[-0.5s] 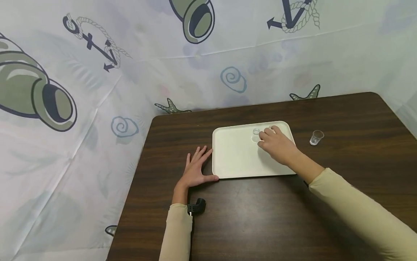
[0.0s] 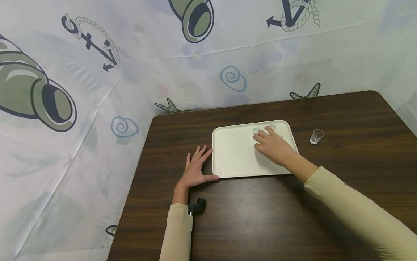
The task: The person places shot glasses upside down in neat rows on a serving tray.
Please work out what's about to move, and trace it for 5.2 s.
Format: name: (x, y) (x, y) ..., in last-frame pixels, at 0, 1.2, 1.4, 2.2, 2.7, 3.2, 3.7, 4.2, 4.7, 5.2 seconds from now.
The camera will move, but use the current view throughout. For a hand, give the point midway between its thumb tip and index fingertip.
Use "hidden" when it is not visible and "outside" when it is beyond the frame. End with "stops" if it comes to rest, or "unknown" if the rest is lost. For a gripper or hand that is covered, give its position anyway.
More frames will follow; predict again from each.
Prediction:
clear shot glass: (317, 136) (317, 136) (317, 136) (317, 136) (317, 136) (317, 136) (323, 131) (305, 125) (280, 139) (269, 154)
right hand: (257, 147) (257, 124) (281, 109) (321, 131) (308, 138) (307, 137) (312, 133) (299, 127) (274, 138) (268, 150)

